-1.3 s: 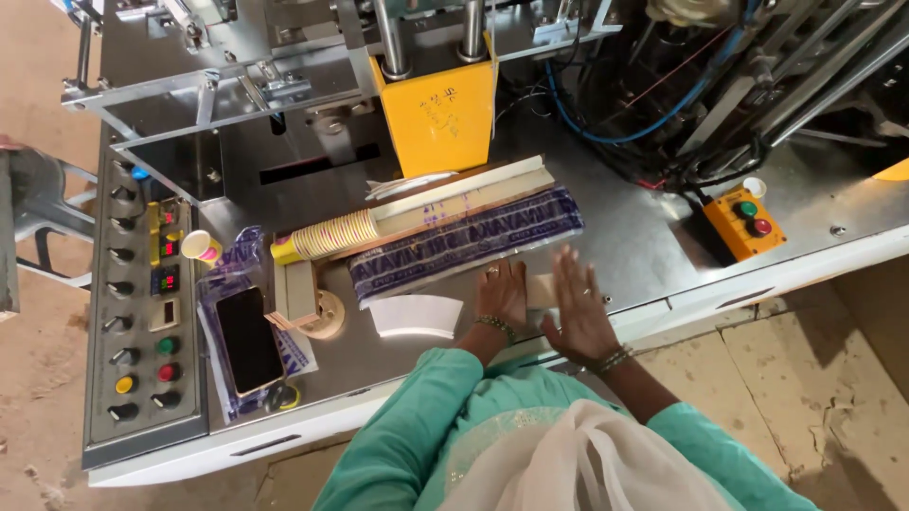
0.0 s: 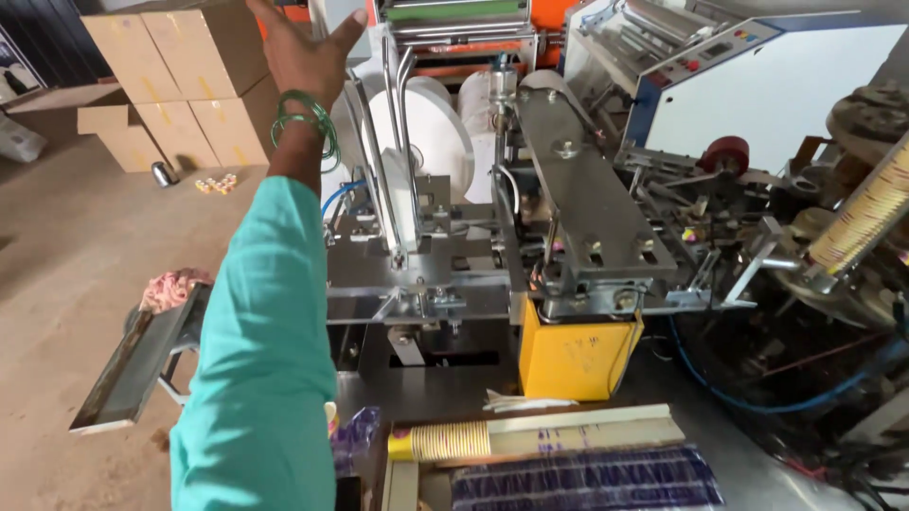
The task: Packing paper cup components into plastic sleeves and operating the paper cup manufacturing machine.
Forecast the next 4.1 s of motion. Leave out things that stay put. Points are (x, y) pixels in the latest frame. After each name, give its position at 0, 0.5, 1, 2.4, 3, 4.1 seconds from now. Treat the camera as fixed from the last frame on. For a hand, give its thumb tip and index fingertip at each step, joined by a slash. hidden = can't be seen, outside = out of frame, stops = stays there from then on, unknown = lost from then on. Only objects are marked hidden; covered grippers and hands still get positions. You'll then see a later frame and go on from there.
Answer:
thick stack of white paper cup blanks: (338, 20) (384, 118) hidden hidden hidden hidden
left hand: (356, 23)/outside (374, 104)/(373, 124) (415, 229)/(410, 212) outside outside/(491, 510) outside

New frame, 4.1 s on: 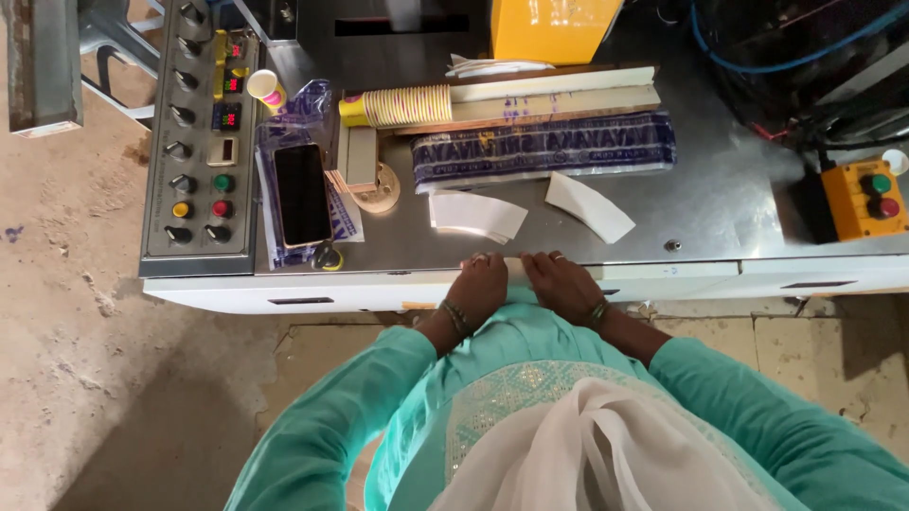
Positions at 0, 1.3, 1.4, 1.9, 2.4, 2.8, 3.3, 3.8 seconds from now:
small bunch of white paper cup blanks: (516, 267) (511, 266) (511, 269) (518, 272) (588, 193) (594, 197) (594, 197) hidden
small bunch of white paper cup blanks: (477, 214) (477, 214) (477, 214) (477, 214) (480, 212) (511, 269) (518, 269) (585, 195)
left hand: (494, 285)/(493, 265) (492, 287)/(492, 249) (489, 282)/(491, 251) (495, 280)/(495, 274) (452, 209)/(454, 196) (490, 284)/(487, 253) (495, 278)/(495, 267) (457, 228)/(457, 191)
right hand: (539, 285)/(528, 257) (528, 292)/(526, 245) (529, 293)/(527, 246) (533, 288)/(531, 265) (583, 227)/(602, 187) (533, 292)/(525, 248) (531, 288)/(537, 265) (583, 231)/(602, 190)

